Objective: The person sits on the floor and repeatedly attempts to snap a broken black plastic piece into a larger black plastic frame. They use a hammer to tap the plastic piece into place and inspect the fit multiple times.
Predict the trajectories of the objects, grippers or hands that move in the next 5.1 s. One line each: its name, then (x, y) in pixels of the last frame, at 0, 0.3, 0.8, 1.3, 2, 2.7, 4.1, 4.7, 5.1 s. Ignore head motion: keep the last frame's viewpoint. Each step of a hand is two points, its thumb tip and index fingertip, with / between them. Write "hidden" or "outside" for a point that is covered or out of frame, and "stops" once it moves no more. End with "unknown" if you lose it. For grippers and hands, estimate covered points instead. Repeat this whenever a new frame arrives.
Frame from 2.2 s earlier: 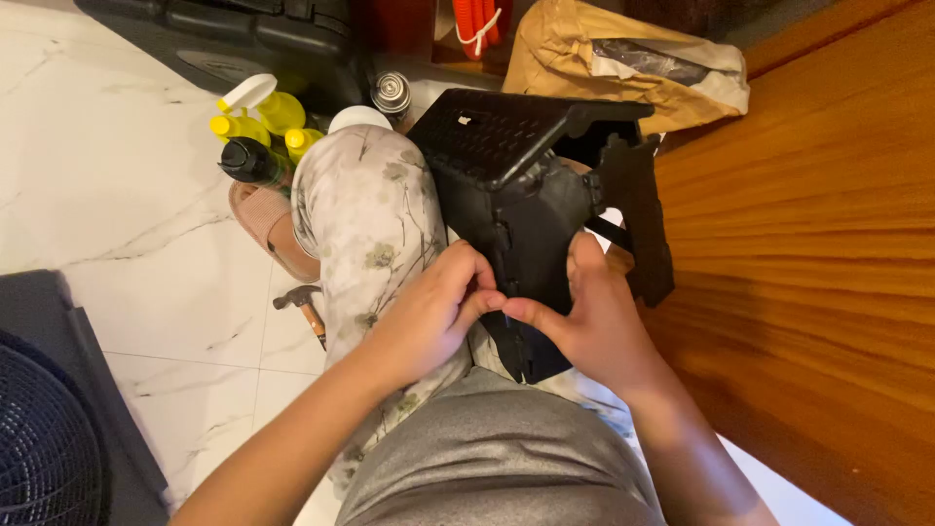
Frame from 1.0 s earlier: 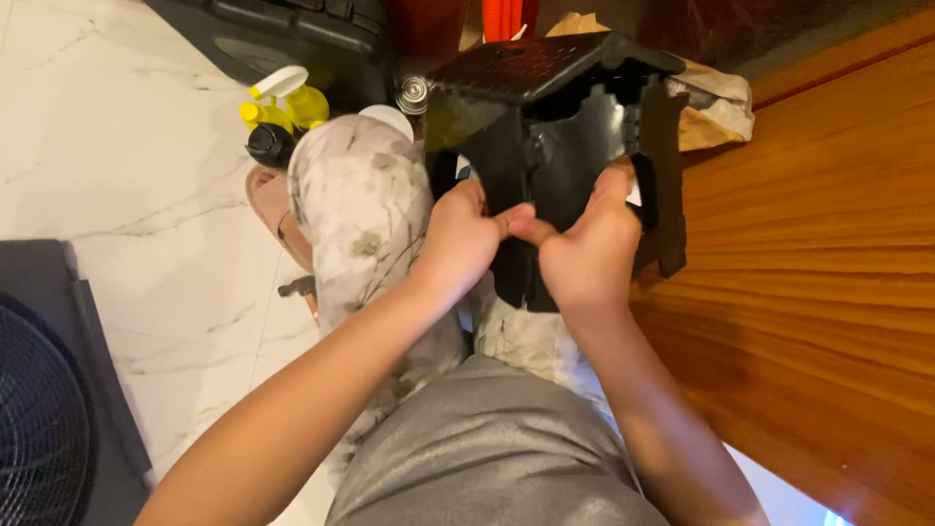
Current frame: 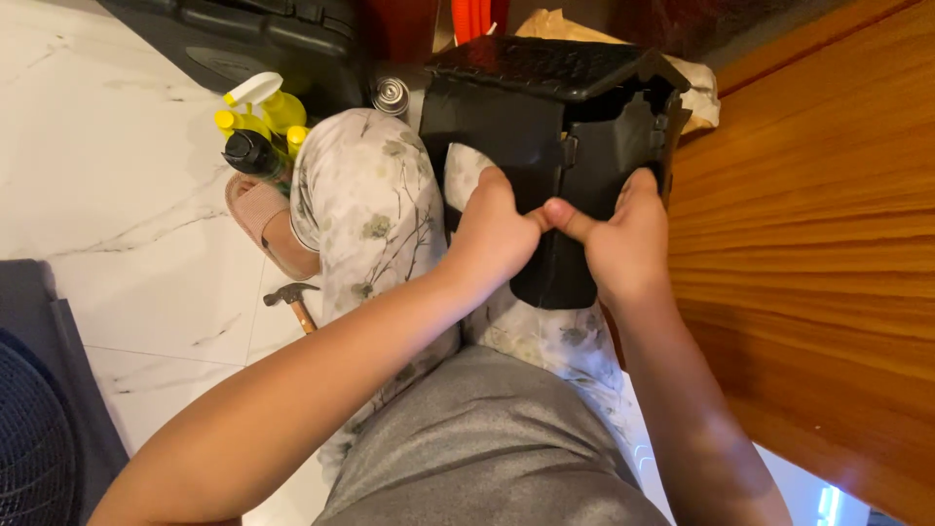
black plastic folding step stool: (555, 149) (560, 143) (543, 151) (519, 136) (506, 135) (508, 130) (510, 131) (496, 131) (507, 142)
left hand: (552, 211)/(505, 191) (568, 197)/(508, 175) (529, 212)/(515, 192) (516, 197)/(495, 175) (517, 208)/(492, 185) (513, 222)/(486, 192) (517, 259)/(482, 196) (510, 236)/(455, 219) (502, 261)/(477, 199)
right hand: (546, 200)/(598, 186) (561, 197)/(621, 201) (549, 196)/(593, 196) (540, 187)/(576, 195) (535, 161)/(564, 173) (514, 263)/(562, 171) (517, 281)/(544, 220) (519, 258)/(540, 231) (512, 277)/(541, 232)

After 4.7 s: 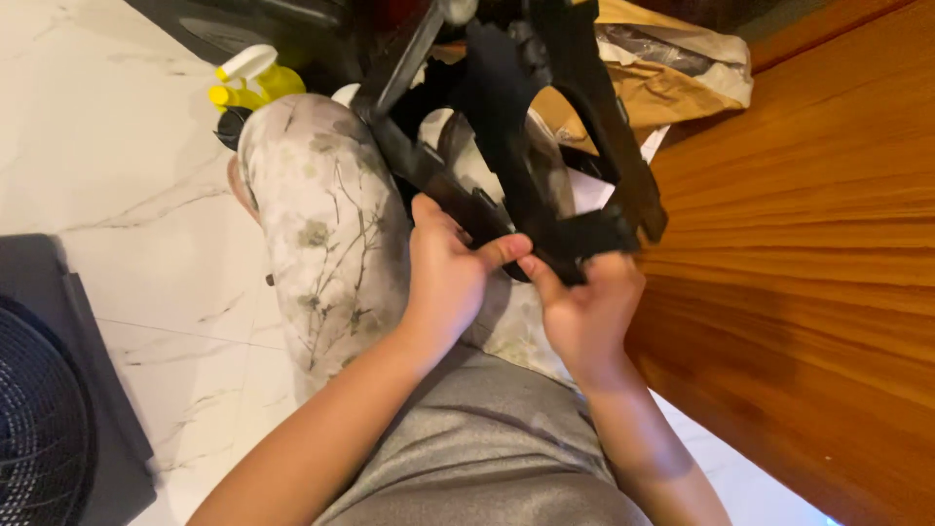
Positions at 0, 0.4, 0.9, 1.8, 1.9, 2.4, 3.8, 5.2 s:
black plastic folding step stool: (504, 124) (516, 137) (507, 153) (494, 153) (499, 147) (487, 135) (484, 127) (404, 77)
left hand: (519, 239)/(459, 220) (507, 268)/(483, 198) (499, 280)/(480, 221) (520, 268)/(474, 219) (521, 266)/(473, 219) (527, 264)/(467, 230) (504, 258)/(471, 168) (446, 218)/(392, 182)
right hand: (528, 263)/(551, 235) (518, 284)/(553, 236) (546, 243)/(579, 211) (530, 218)/(577, 224) (538, 212)/(581, 220) (528, 234)/(564, 210) (500, 285)/(562, 211) (451, 255)/(503, 218)

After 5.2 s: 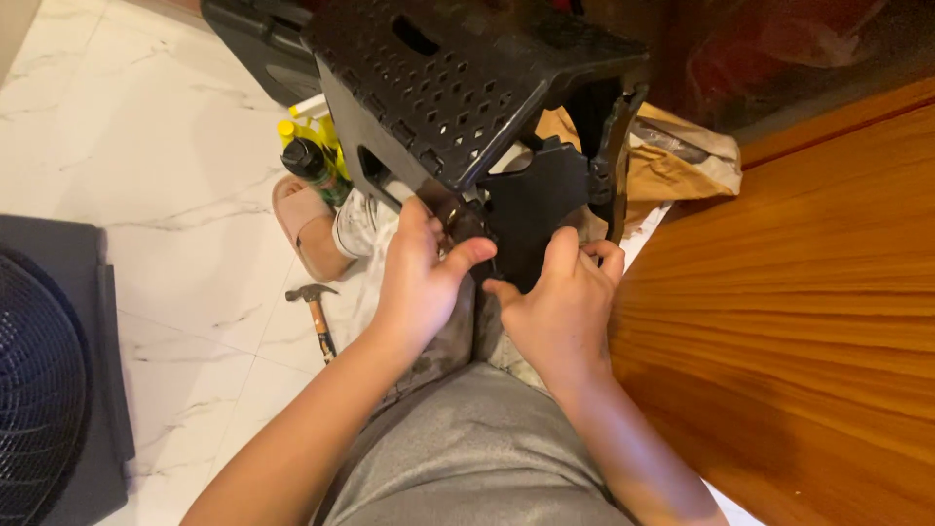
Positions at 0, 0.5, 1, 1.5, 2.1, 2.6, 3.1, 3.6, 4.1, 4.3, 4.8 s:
black plastic folding step stool: (482, 139) (492, 135) (481, 113) (478, 99) (486, 98) (497, 96) (499, 93) (497, 90) (499, 103) (490, 110) (486, 112)
left hand: (493, 250)/(453, 215) (511, 248)/(481, 181) (518, 209)/(488, 156) (504, 189)/(459, 169) (515, 171)/(463, 161) (520, 167)/(473, 167) (540, 153)/(494, 143) (541, 144)/(502, 125) (536, 157)/(496, 145) (526, 179)/(500, 127) (532, 185)/(495, 126)
right hand: (490, 283)/(543, 255) (500, 290)/(569, 240) (502, 238)/(559, 170) (481, 216)/(558, 178) (502, 193)/(561, 148) (523, 181)/(580, 152) (540, 175)/(584, 138) (536, 170)/(583, 115) (511, 196)/(568, 128) (507, 212)/(564, 128) (511, 202)/(569, 147)

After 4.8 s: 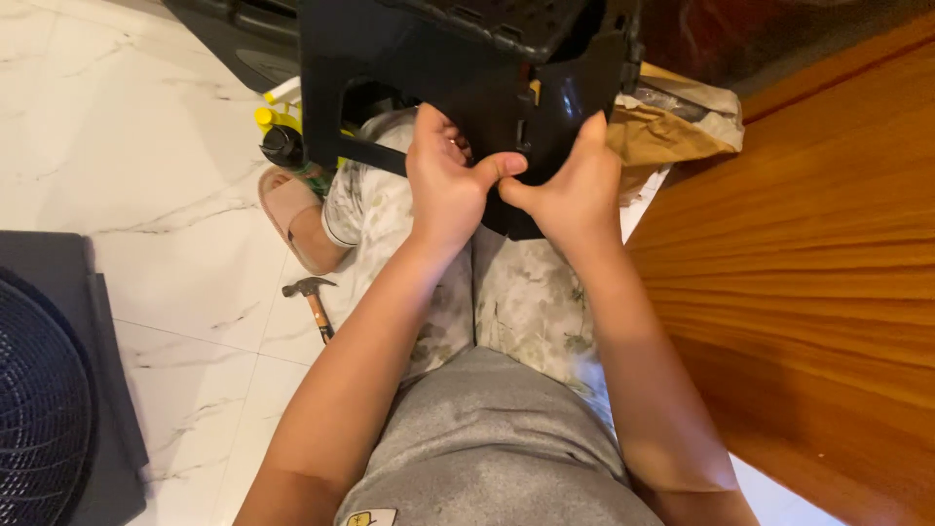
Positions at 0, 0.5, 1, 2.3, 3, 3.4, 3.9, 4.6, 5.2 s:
black plastic folding step stool: (470, 80) (486, 69) (495, 72) (513, 63) (502, 76) (499, 71) outside outside outside
left hand: (525, 155)/(481, 94) (536, 125)/(478, 104) (520, 161)/(495, 85) (524, 140)/(524, 79) (490, 169)/(422, 29) (433, 170)/(395, 185) (456, 135)/(430, 83) (524, 226)/(469, 125) (505, 203)/(459, 147)
right hand: (504, 176)/(562, 111) (519, 150)/(582, 96) (494, 179)/(550, 104) (568, 107)/(553, 100) (516, 131)/(551, 113) (499, 148)/(550, 144) (515, 76)/(583, 96) (586, 86)/(627, 107) (506, 214)/(653, 66)

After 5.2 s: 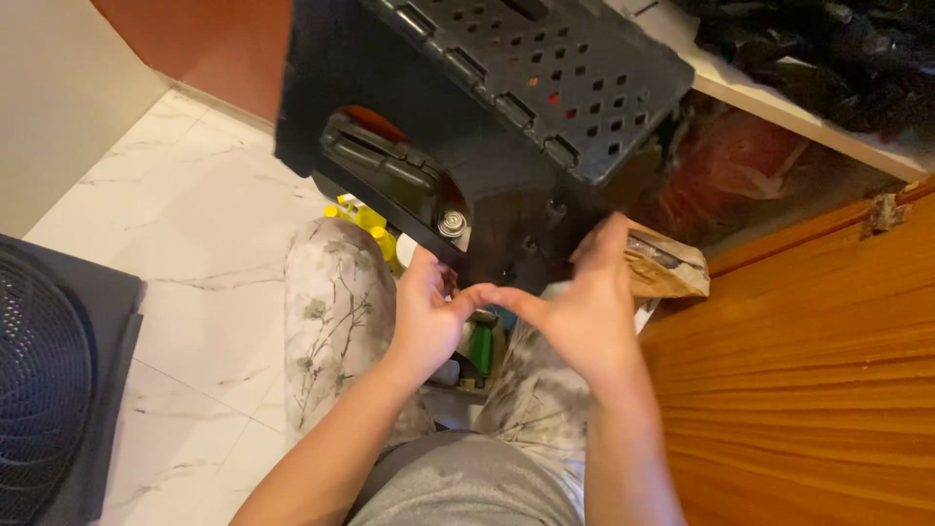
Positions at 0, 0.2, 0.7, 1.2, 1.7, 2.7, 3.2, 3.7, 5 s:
black plastic folding step stool: (482, 129) (476, 126) (482, 135) (478, 149) (487, 175) (488, 181) (468, 221) (466, 215) (495, 167)
left hand: (495, 289)/(469, 244) (494, 295)/(476, 253) (496, 282)/(483, 246) (495, 297)/(489, 267) (480, 306)/(481, 272) (473, 286)/(477, 267) (412, 318)/(390, 325) (475, 299)/(429, 154) (524, 243)/(467, 217)
right hand: (491, 288)/(591, 213) (497, 286)/(577, 231) (478, 276)/(579, 208) (493, 289)/(557, 216) (465, 300)/(539, 254) (506, 286)/(545, 268) (475, 289)/(514, 268) (467, 324)/(525, 293) (602, 234)/(653, 217)

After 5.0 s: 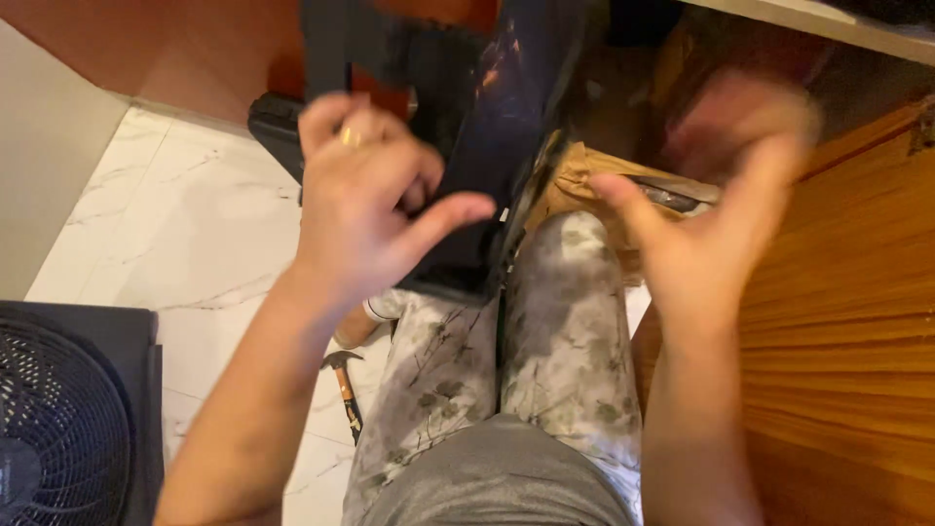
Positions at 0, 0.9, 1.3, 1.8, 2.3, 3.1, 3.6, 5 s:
black plastic folding step stool: (453, 124) (468, 209) (459, 227) (454, 223) (478, 223) (479, 216) (474, 205) (490, 184)
left hand: (504, 206)/(434, 189) (483, 192)/(470, 239) (466, 210)/(452, 255) (477, 209)/(455, 246) (507, 266)/(462, 265) (486, 250)/(454, 249) (504, 262)/(474, 245) (481, 184)/(469, 199)
right hand: (592, 178)/(649, 146) (553, 160)/(532, 208) (514, 178)/(499, 216) (508, 174)/(498, 209) (502, 285)/(506, 232) (480, 266)/(499, 240) (513, 252)/(505, 232) (540, 137)/(534, 185)

